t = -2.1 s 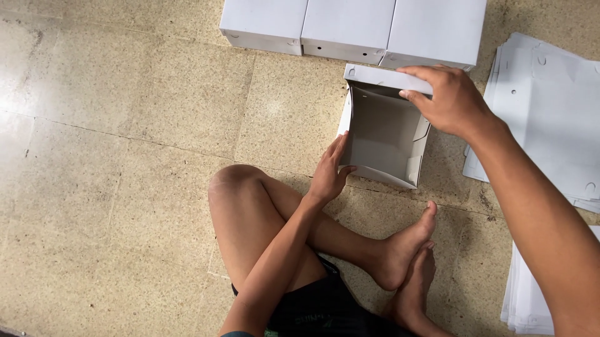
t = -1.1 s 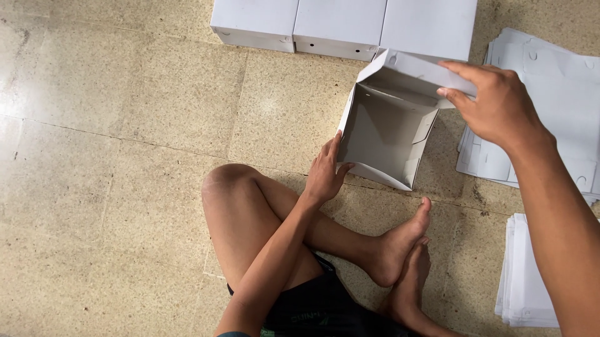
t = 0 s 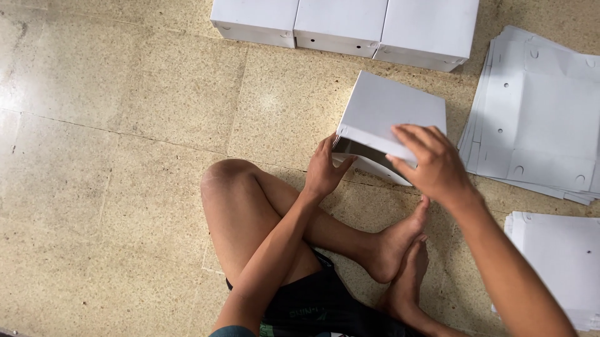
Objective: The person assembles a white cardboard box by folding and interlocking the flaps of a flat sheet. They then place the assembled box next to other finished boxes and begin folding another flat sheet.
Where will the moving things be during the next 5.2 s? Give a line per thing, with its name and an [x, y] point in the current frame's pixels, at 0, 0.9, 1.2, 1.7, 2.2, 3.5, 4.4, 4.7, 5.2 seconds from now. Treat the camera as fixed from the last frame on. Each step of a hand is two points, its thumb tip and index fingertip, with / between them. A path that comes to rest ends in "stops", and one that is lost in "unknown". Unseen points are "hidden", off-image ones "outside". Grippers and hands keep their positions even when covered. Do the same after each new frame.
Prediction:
white cardboard box lid: [392, 114] [395, 131] [393, 127] [386, 124] [386, 129] [305, 36] [259, 5] [256, 8] [253, 10]
white cardboard box base: [370, 163] [380, 177] [380, 174] [375, 170] hidden [309, 95] [262, 62] [257, 63] [251, 60]
left hand: [356, 161]/[338, 136] [357, 177]/[364, 139] [368, 165]/[365, 135] [362, 156]/[340, 121] [344, 147]/[335, 135] [249, 65]/[266, 71] [201, 10]/[217, 31] [201, 14]/[218, 26] [192, 12]/[200, 10]
right hand: [392, 152]/[391, 125] [416, 165]/[431, 137] [415, 157]/[435, 141] [425, 155]/[429, 138] [425, 157]/[422, 149] [354, 46]/[351, 33] [281, 21]/[287, 19] [278, 21]/[286, 18] [278, 26]/[291, 23]

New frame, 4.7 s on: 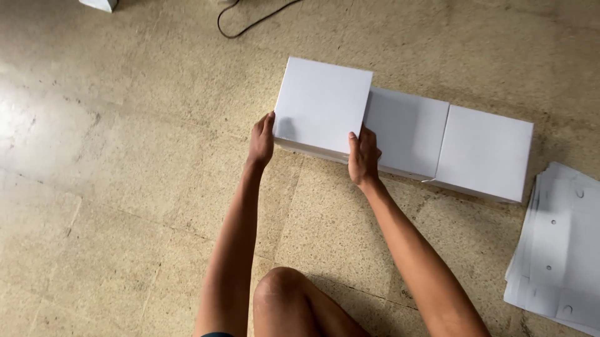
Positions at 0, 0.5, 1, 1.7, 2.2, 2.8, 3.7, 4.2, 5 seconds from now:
flat die-cut cardboard sheet: [570, 248] [570, 248] [570, 248] [570, 248] [570, 248] [570, 248] [591, 274] stops
left hand: [274, 113]/[285, 120] [269, 116]/[273, 106] [431, 178]/[440, 143] outside/[579, 306] [522, 329]/[557, 304] [519, 322]/[546, 294] [544, 306]/[534, 298] [552, 334]/[558, 320] [503, 310]/[518, 284]
right hand: [349, 132]/[353, 123] [350, 140]/[359, 131] [447, 160]/[462, 145] outside [555, 329]/[577, 317] [554, 323]/[576, 314] [540, 321]/[573, 311] [550, 321]/[591, 316] [541, 323]/[591, 316]

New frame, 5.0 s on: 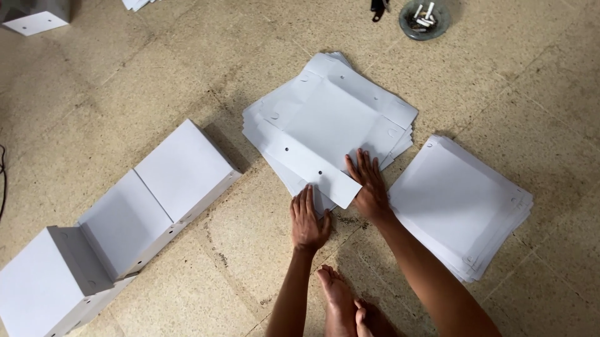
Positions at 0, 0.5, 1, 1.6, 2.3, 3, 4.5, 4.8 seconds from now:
flat die-cut cardboard sheet: [330, 126] [320, 76] [185, 207] [231, 261] [239, 288] [246, 267] [241, 257] [242, 257]
left hand: [328, 211]/[312, 186] [292, 238]/[290, 223] outside outside [289, 325]/[277, 307] [284, 307]/[263, 286] [287, 298]/[277, 278] [292, 298]/[277, 278]
right hand: [350, 186]/[346, 155] [360, 93]/[371, 86] [236, 214]/[246, 218] [227, 248]/[220, 219] outside/[275, 308] [327, 283]/[321, 263] [299, 290]/[301, 287] [301, 247]/[297, 228]

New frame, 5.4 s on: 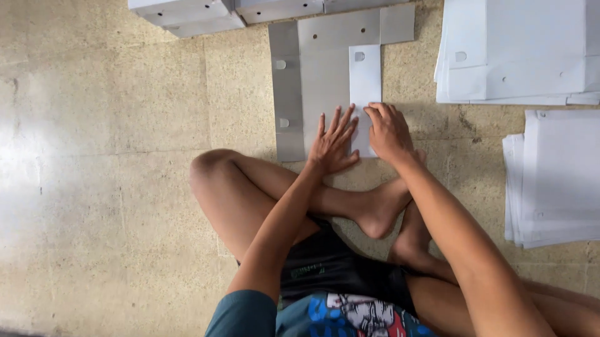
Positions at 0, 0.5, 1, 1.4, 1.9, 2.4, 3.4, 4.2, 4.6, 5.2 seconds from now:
flat die-cut cardboard sheet: [328, 86] [331, 85] [330, 85] [327, 94] [329, 93] [328, 98] [341, 85] [336, 90] [341, 90] [343, 113]
left hand: [355, 155]/[356, 118] [359, 154]/[357, 118] [344, 109]/[353, 78] [347, 99]/[358, 75] [351, 103]/[356, 73] [352, 106]/[347, 67] [298, 155]/[279, 137] [319, 154]/[271, 119] [315, 156]/[288, 114] [316, 140]/[311, 124]
right hand: [375, 124]/[365, 109] [355, 84]/[360, 53] [357, 85]/[360, 60] [364, 83]/[361, 63] [385, 59]/[410, 32] [355, 75]/[362, 38] [368, 157]/[363, 143] [365, 142]/[383, 113] [362, 149]/[354, 124] [355, 139]/[355, 115]

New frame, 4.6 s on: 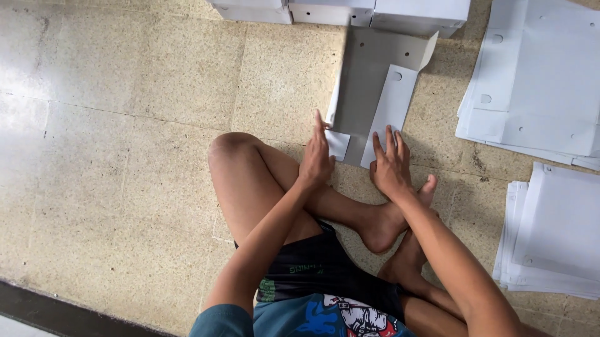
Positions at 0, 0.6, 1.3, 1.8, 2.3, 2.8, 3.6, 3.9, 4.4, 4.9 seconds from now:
flat die-cut cardboard sheet: [369, 98] [366, 121] [365, 122] [371, 121] stops
left hand: [330, 158]/[314, 112] [336, 142]/[333, 126] [326, 87]/[327, 84] [349, 117]/[348, 100] [354, 117]/[352, 110] [356, 121]/[357, 100] [360, 101]/[357, 89] [363, 96]/[359, 70] [361, 92]/[357, 71] [368, 99]/[355, 69]
right hand: [377, 160]/[375, 134] [373, 149]/[377, 125] [376, 154]/[367, 131] [378, 152]/[369, 132] [373, 130]/[367, 112] [370, 134]/[358, 112] [383, 124]/[382, 103] [402, 120]/[418, 89] [390, 93]/[394, 65] [383, 97]/[394, 67]

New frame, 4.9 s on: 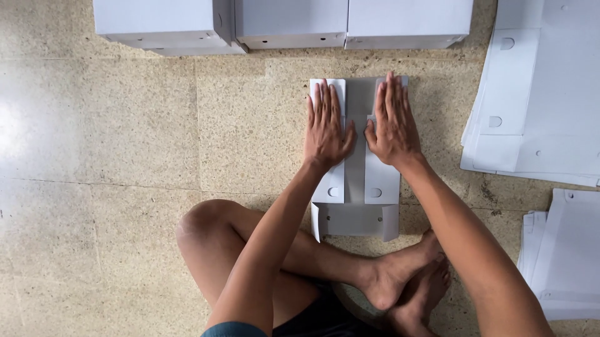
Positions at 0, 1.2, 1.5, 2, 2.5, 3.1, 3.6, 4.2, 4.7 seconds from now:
flat die-cut cardboard sheet: [355, 154] [354, 155] [353, 155] [353, 156] [353, 155] [352, 154] [352, 150] [365, 148] [360, 129]
left hand: [352, 122]/[332, 87] [346, 121]/[335, 86] [345, 122]/[333, 88] [345, 124]/[331, 90] [346, 123]/[332, 90] [345, 122]/[330, 85] [350, 109]/[335, 75] [317, 208]/[298, 160] [319, 176]/[327, 141]
right hand: [369, 118]/[379, 83] [367, 117]/[384, 80] [366, 119]/[378, 85] [365, 122]/[376, 89] [366, 119]/[382, 83] [365, 120]/[373, 84] [367, 109]/[378, 76] [438, 196]/[412, 158] [375, 196]/[382, 157]

